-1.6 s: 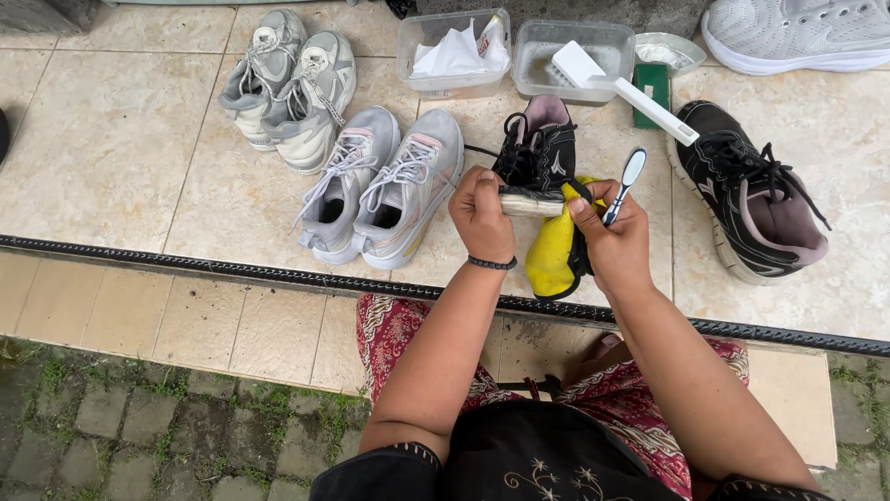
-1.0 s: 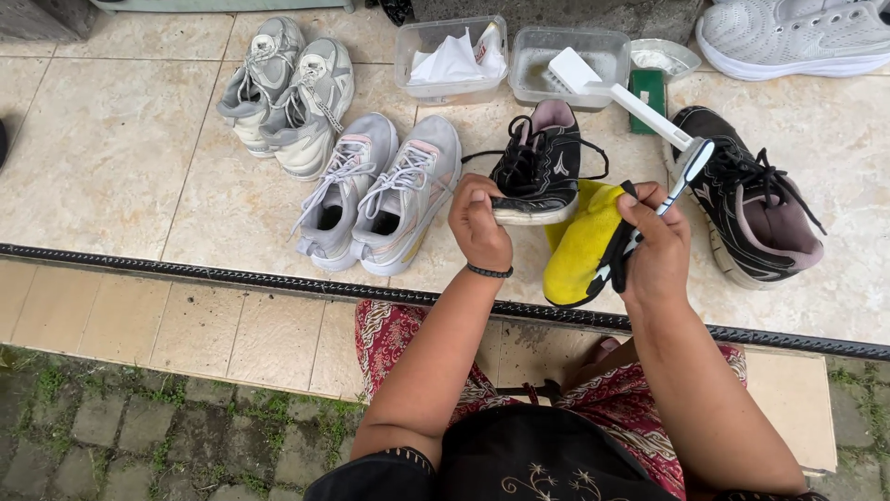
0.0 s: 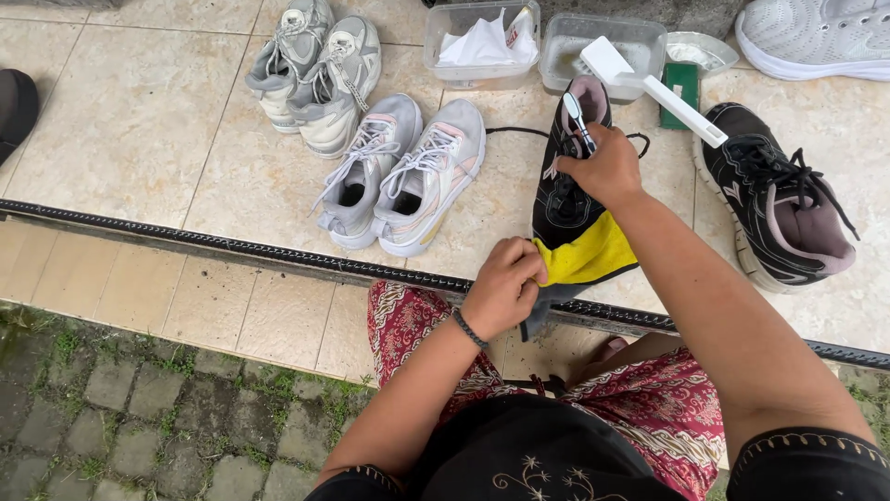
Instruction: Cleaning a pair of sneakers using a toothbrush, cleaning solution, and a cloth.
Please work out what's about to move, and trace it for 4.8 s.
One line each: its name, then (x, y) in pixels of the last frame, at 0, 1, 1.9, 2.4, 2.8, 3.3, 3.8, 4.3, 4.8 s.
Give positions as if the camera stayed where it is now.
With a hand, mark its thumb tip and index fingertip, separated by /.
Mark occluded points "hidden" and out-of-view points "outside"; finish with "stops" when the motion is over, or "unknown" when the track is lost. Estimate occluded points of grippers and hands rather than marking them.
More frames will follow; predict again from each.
black sneaker with pink lining: (572, 164) (578, 156) (560, 176) (592, 138) (598, 139) (594, 172) (582, 152) stops
yellow and grey cloth: (581, 262) (561, 245) (525, 267) (557, 241) (559, 249) (540, 226) (544, 253) (561, 261) (557, 269)
white and dark toothbrush: (584, 134) (612, 153) (588, 157) (632, 140) (632, 141) (626, 149) (619, 141) (631, 143) (621, 142)
left hand: (531, 272)/(538, 280) (525, 238)/(530, 213) (526, 229)/(514, 217) (581, 259)/(602, 222) (597, 234)/(615, 217) (569, 160)/(567, 131) (586, 250)/(594, 233) (613, 258)/(639, 244) (627, 258)/(638, 229)
right hand: (566, 158)/(581, 138) (578, 146)/(595, 140) (554, 163)/(569, 149) (597, 156)/(607, 147) (595, 158)/(605, 148) (591, 158)/(598, 153) (581, 160)/(590, 151) (593, 151)/(601, 147) (582, 150)/(594, 148)

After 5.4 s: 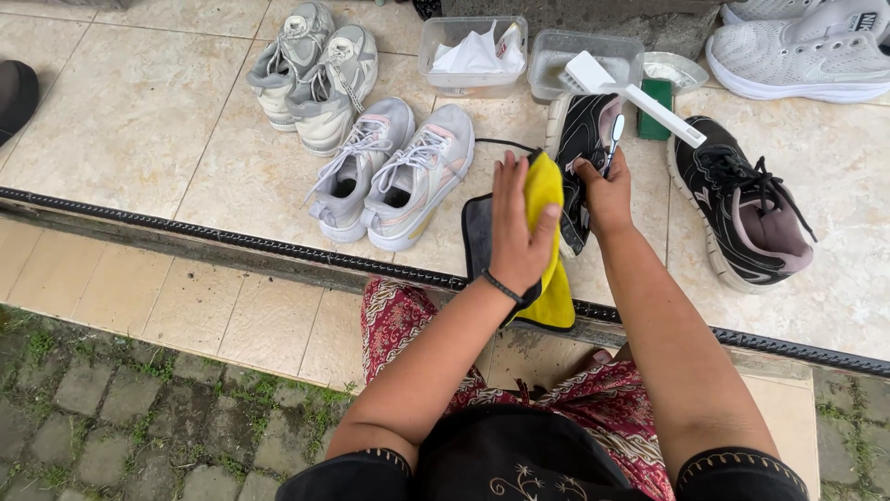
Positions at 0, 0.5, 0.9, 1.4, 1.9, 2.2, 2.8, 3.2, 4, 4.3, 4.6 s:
black sneaker with pink lining: (577, 164) (563, 173) (558, 172) (564, 174) (574, 171) (568, 164) (557, 168) (564, 168) (568, 179) (587, 212) (580, 216)
yellow and grey cloth: (531, 248) (519, 245) (509, 245) (511, 231) (506, 229) (493, 242) (494, 265) (530, 281) (508, 244) (513, 253) (515, 253)
white and dark toothbrush: (612, 150) (595, 148) (582, 149) (595, 149) (609, 147) (600, 150) (591, 149) (597, 152) (615, 161) (608, 182) (588, 195)
left hand: (554, 204)/(526, 157) (495, 158)/(501, 147) (529, 166)/(530, 160) (546, 138)/(544, 117) (509, 139)/(507, 137) (553, 195)/(547, 189) (570, 248)/(574, 231) (568, 256)/(592, 232) (474, 169)/(465, 162) (492, 167)/(495, 163) (497, 180)/(501, 175)
right hand: (573, 156)/(585, 150) (558, 160)/(569, 150) (551, 163)/(561, 155) (556, 158)/(569, 155) (573, 156)/(583, 154) (565, 160)/(576, 158) (560, 162)/(572, 162) (568, 162)/(580, 165) (579, 178)/(587, 152) (592, 216)/(589, 194) (585, 226)/(577, 210)

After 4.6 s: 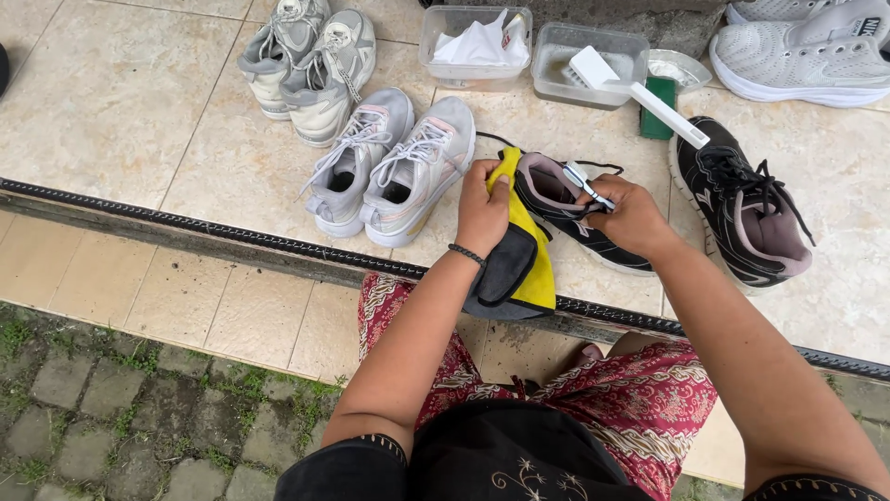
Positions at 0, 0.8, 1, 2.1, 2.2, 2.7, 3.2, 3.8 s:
black sneaker with pink lining: (581, 212) (584, 216) (579, 215) (555, 158) (553, 157) (586, 136) (569, 188) (656, 156)
yellow and grey cloth: (515, 248) (516, 257) (525, 264) (511, 246) (508, 243) (508, 180) (496, 201) (513, 159)
white and dark toothbrush: (590, 191) (622, 164) (587, 174) (615, 179) (612, 178) (672, 135) (602, 203) (761, 150)
left hand: (499, 173)/(502, 167) (507, 191)/(502, 179) (525, 204)/(516, 192) (500, 127)/(509, 116) (497, 113)/(505, 108) (512, 92)/(505, 80) (480, 129)/(485, 119) (513, 46)/(512, 34)
right hand: (586, 222)/(578, 206) (587, 193)/(600, 172) (582, 185)/(588, 173) (582, 198)/(578, 176) (580, 198)/(577, 175) (623, 158)/(625, 150) (558, 217)/(571, 205) (694, 138)/(724, 146)

